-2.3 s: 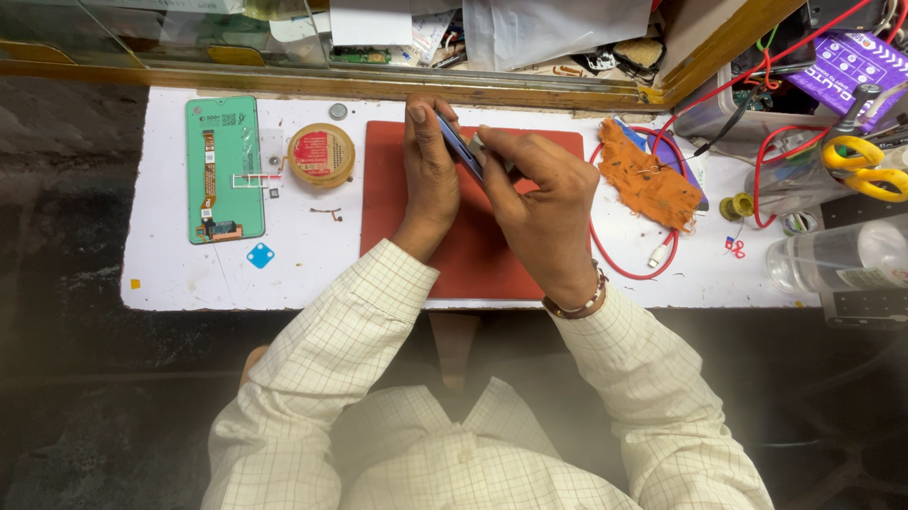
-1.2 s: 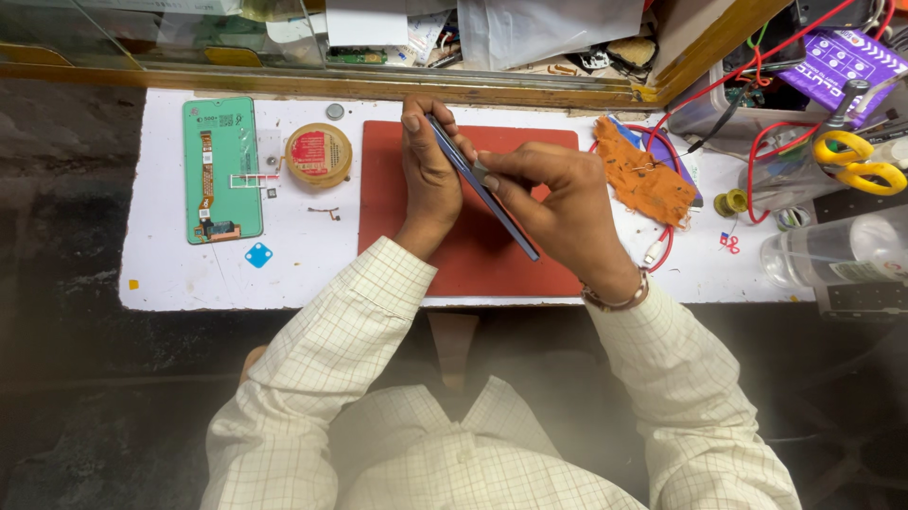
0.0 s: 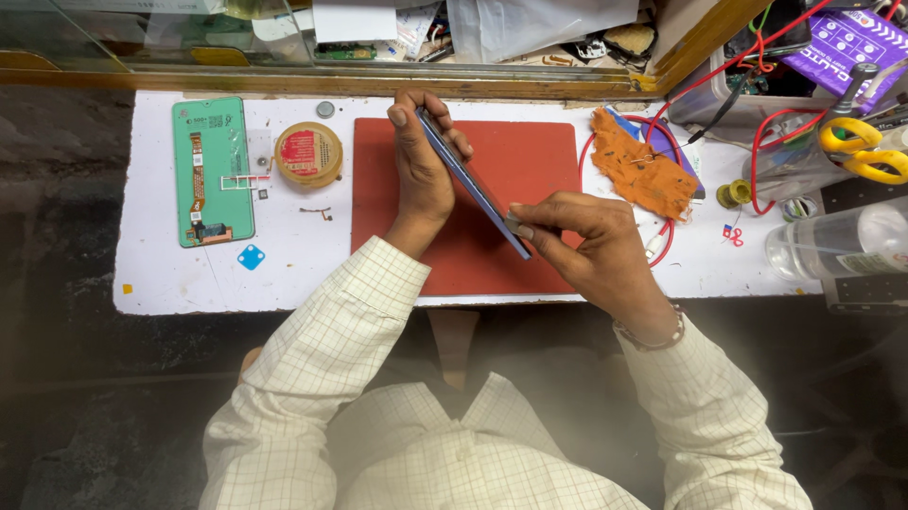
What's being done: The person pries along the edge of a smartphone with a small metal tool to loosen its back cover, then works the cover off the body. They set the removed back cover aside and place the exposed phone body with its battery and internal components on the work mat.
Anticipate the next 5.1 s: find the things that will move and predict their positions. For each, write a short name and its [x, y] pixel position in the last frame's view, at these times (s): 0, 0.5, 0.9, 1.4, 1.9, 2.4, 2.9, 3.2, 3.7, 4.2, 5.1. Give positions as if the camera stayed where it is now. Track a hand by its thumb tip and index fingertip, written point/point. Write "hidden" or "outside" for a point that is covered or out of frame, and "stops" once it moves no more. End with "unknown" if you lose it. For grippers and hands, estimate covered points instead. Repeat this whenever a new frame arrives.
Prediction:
blue smartphone with cracked screen: [472, 183] [473, 183] [472, 184] [474, 185] [482, 185] [477, 166] [469, 164] [504, 150] [463, 192] [456, 194] [444, 163]
small metal pry tool: [514, 224] [518, 230] [527, 242] [529, 248] [546, 241] [563, 224] [549, 174] [574, 101] [497, 115] [444, 133] hidden
left hand: [389, 117]/[439, 116] [390, 124]/[437, 120] [388, 121]/[436, 118] [392, 120]/[442, 116] [439, 123]/[438, 111] [414, 150]/[409, 116] [419, 155]/[420, 103] [413, 110]/[514, 96] [431, 124]/[464, 77] [394, 120]/[443, 97] [400, 128]/[439, 105]
right hand: [521, 231]/[512, 210] [538, 246]/[517, 221] [539, 250]/[525, 229] [546, 266]/[525, 243] [556, 249]/[551, 228] [582, 226]/[584, 219] [557, 182]/[549, 179] [578, 112]/[577, 103] [506, 122]/[509, 111] [457, 144]/[457, 118] [453, 158]/[449, 130]

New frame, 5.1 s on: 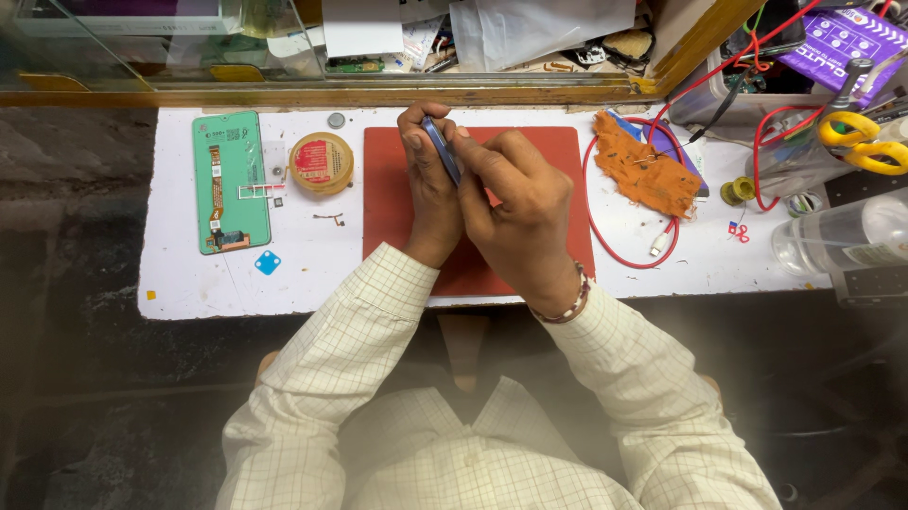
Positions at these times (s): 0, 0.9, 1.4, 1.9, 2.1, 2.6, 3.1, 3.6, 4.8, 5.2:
blue smartphone with cracked screen: [451, 167] [449, 166] [471, 197] stops
small metal pry tool: hidden hidden [472, 178] [482, 197] [483, 197] [491, 204] [499, 220] [499, 222] [505, 233] [509, 238]
right hand: [460, 160]/[456, 133] [465, 168]/[456, 140] [481, 189]/[476, 165] [490, 210]/[485, 186] [493, 206]/[483, 183] [498, 214]/[491, 190] [509, 227]/[503, 205] [508, 229]/[500, 208] [515, 242]/[509, 218] [519, 248]/[514, 223]

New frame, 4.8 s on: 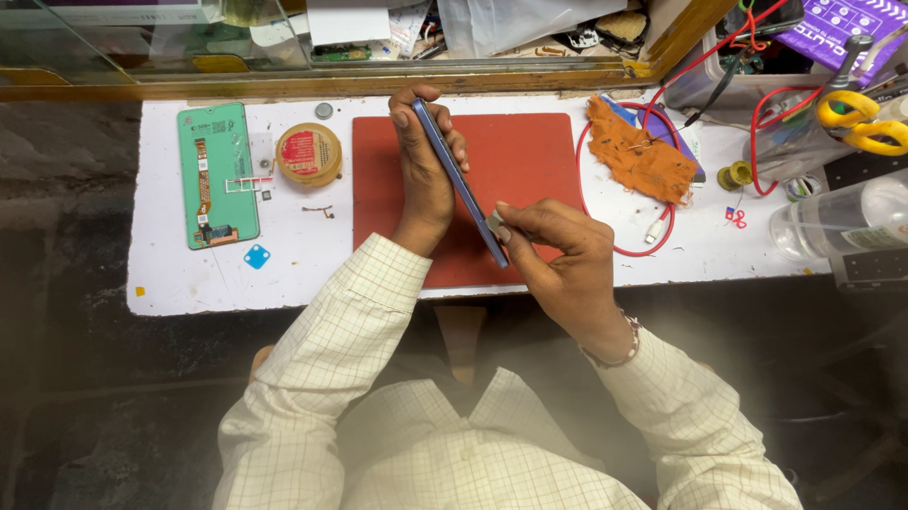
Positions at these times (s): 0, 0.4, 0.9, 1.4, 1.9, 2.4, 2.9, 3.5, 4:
blue smartphone with cracked screen: [460, 183] [461, 184] [460, 184] [463, 185] [460, 187] [448, 179] [440, 163] [493, 152] [478, 146]
small metal pry tool: [495, 222] [499, 227] [507, 244] [505, 254] [503, 257] [548, 229] [518, 201] [531, 88] [469, 175]
left hand: [393, 117]/[437, 98] [394, 118]/[437, 99] [394, 117]/[438, 99] [402, 121]/[444, 100] [427, 122]/[435, 94] [394, 111]/[413, 80] [341, 125]/[409, 62] [444, 98]/[524, 115] [452, 114]/[501, 125]
right hand: [505, 231]/[499, 207] [510, 237]/[504, 212] [520, 255]/[511, 231] [521, 270]/[506, 245] [516, 265]/[508, 243] [560, 239]/[555, 221] [530, 201]/[523, 201] [535, 92]/[531, 91] [479, 188]/[482, 164]

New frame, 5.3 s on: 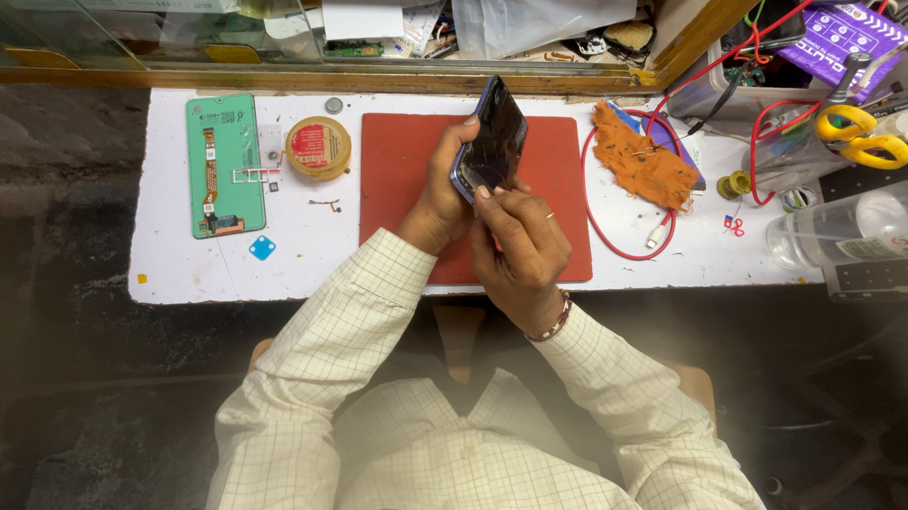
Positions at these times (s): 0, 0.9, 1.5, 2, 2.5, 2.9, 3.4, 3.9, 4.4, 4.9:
blue smartphone with cracked screen: [490, 143] [488, 131] [478, 136] [477, 138] [475, 136] [475, 137] [475, 134] [479, 124] [511, 123] [496, 139]
small metal pry tool: [478, 197] [509, 203] [499, 205] [499, 211] [496, 215] [495, 211] [525, 193] [528, 187] [552, 162] [554, 167]
left hand: [468, 120]/[514, 138] [482, 134]/[478, 87] [450, 116]/[497, 113] [448, 117]/[494, 120] [449, 120]/[495, 126] [450, 119]/[487, 115] [447, 118]/[498, 126] [460, 136]/[472, 88] [455, 108]/[499, 104] [481, 119]/[490, 91]
right hand: [476, 205]/[477, 190] [512, 214]/[518, 190] [506, 213]/[507, 194] [504, 213]/[504, 200] [497, 218]/[499, 208] [499, 215]/[498, 204] [528, 201]/[531, 184] [537, 189]/[536, 181] [557, 161]/[556, 157] [559, 173]/[560, 168]

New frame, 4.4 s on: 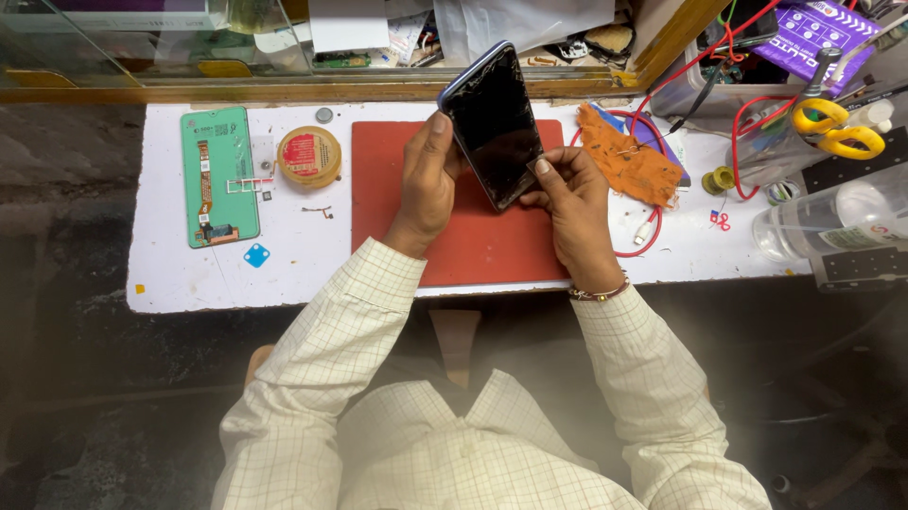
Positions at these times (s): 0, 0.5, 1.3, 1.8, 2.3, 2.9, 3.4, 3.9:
blue smartphone with cracked screen: [495, 126] [480, 142] [453, 188] [473, 217] [445, 146] [451, 149] stops
small metal pry tool: [538, 163] [540, 168] [494, 222] [520, 205] [528, 201] [470, 215] [469, 222] [460, 231]
left hand: [439, 113]/[482, 109] [464, 123]/[473, 96] [423, 123]/[460, 145] [449, 144]/[497, 163] [414, 111]/[473, 113] [422, 121]/[477, 119] [423, 125]/[470, 118] [430, 129]/[470, 123]
right hand: [543, 162]/[542, 158] [544, 173]/[545, 169] [501, 221]/[499, 215] [519, 204]/[522, 198] [533, 207]/[536, 198] [474, 220]/[482, 208] [472, 226]/[476, 220] [471, 237]/[465, 226]

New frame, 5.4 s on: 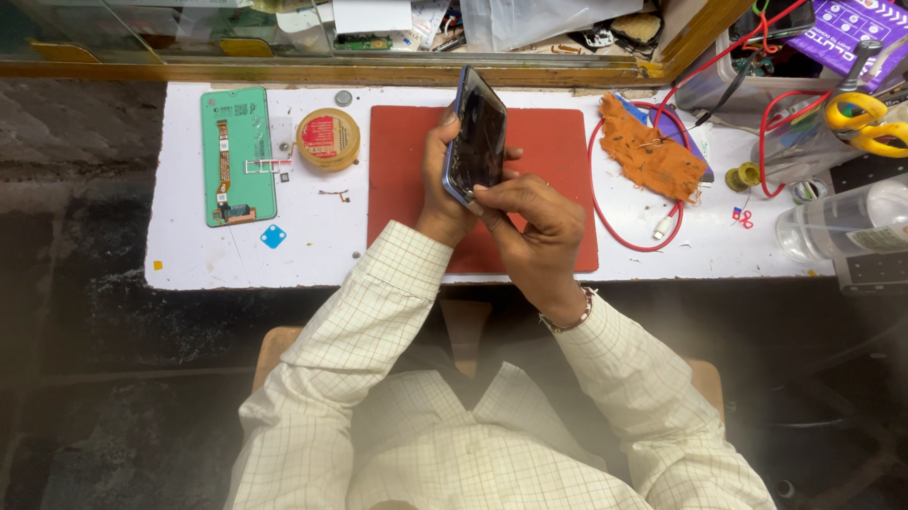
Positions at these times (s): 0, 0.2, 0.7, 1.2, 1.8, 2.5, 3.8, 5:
blue smartphone with cracked screen: [475, 139] [472, 137] [466, 135] [471, 131] [471, 133] [454, 131] [445, 133] [443, 137]
small metal pry tool: [475, 200] [474, 199] [484, 197] [480, 199] [482, 204] [478, 209] [496, 209] [526, 191]
left hand: [450, 119]/[489, 109] [445, 119]/[479, 102] [444, 121]/[458, 95] [452, 123]/[465, 89] [448, 121]/[465, 90] [443, 126]/[438, 86] [443, 125]/[413, 72] [442, 135]/[424, 71]
right hand: [475, 202]/[478, 192] [477, 207]/[476, 196] [482, 206]/[486, 184] [482, 206]/[479, 190] [488, 208]/[484, 192] [494, 217]/[487, 197] [501, 219]/[498, 194] [528, 197]/[526, 188]

